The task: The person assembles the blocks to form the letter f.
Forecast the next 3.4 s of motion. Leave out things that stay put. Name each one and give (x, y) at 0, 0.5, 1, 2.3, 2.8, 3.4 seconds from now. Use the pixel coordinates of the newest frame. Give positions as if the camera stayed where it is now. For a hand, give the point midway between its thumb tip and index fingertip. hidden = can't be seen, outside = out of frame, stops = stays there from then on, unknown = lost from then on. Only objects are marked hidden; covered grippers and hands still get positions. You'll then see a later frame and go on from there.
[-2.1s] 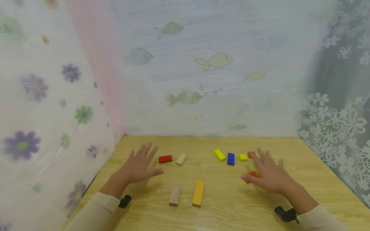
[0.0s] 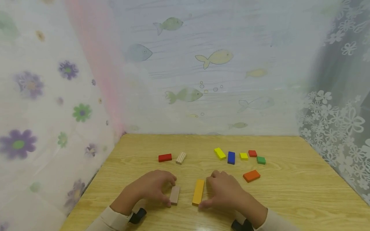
plain beige wooden block: (175, 195) (178, 195) (182, 195) (198, 202) (200, 204) (201, 205)
long yellow-orange block: (198, 192) (198, 191) (201, 187) (203, 180) stops
left hand: (172, 195) (175, 197) (179, 197) (194, 204) stops
right hand: (201, 195) (199, 193) (201, 189) (203, 180) stops

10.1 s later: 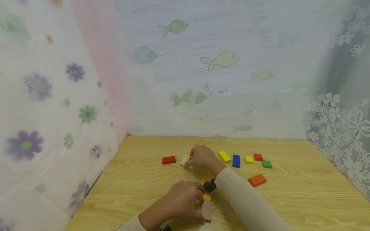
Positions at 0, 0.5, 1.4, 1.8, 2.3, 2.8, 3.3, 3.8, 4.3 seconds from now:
striped light wooden block: (185, 160) (186, 160) (191, 160) (196, 163) (201, 167) (205, 168) stops
right hand: (185, 162) (189, 164) (192, 164) (197, 164) (201, 168) (205, 169) stops

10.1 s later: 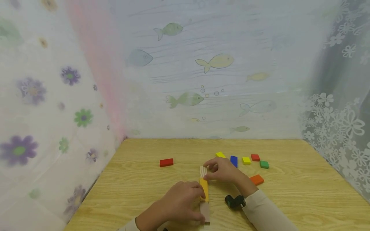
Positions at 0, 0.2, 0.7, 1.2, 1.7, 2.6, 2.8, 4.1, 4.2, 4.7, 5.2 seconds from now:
red rectangular block: (166, 162) (166, 162) (166, 162) (166, 162) (166, 162) (166, 162) (166, 162) (175, 161) (176, 162) (181, 164) (185, 165)
left hand: (203, 210) (201, 204) (191, 174) (181, 156) (169, 154) (163, 161) (162, 162) (172, 162) (173, 162) (178, 164) (182, 166)

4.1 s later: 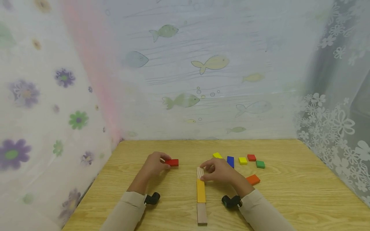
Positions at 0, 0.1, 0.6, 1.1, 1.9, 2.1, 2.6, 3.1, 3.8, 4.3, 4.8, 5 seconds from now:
red rectangular block: (172, 162) (173, 163) (177, 165) (181, 166) (187, 169) (188, 169) (190, 169) stops
left hand: (169, 163) (170, 164) (175, 165) (179, 167) (184, 170) (185, 170) (186, 171) stops

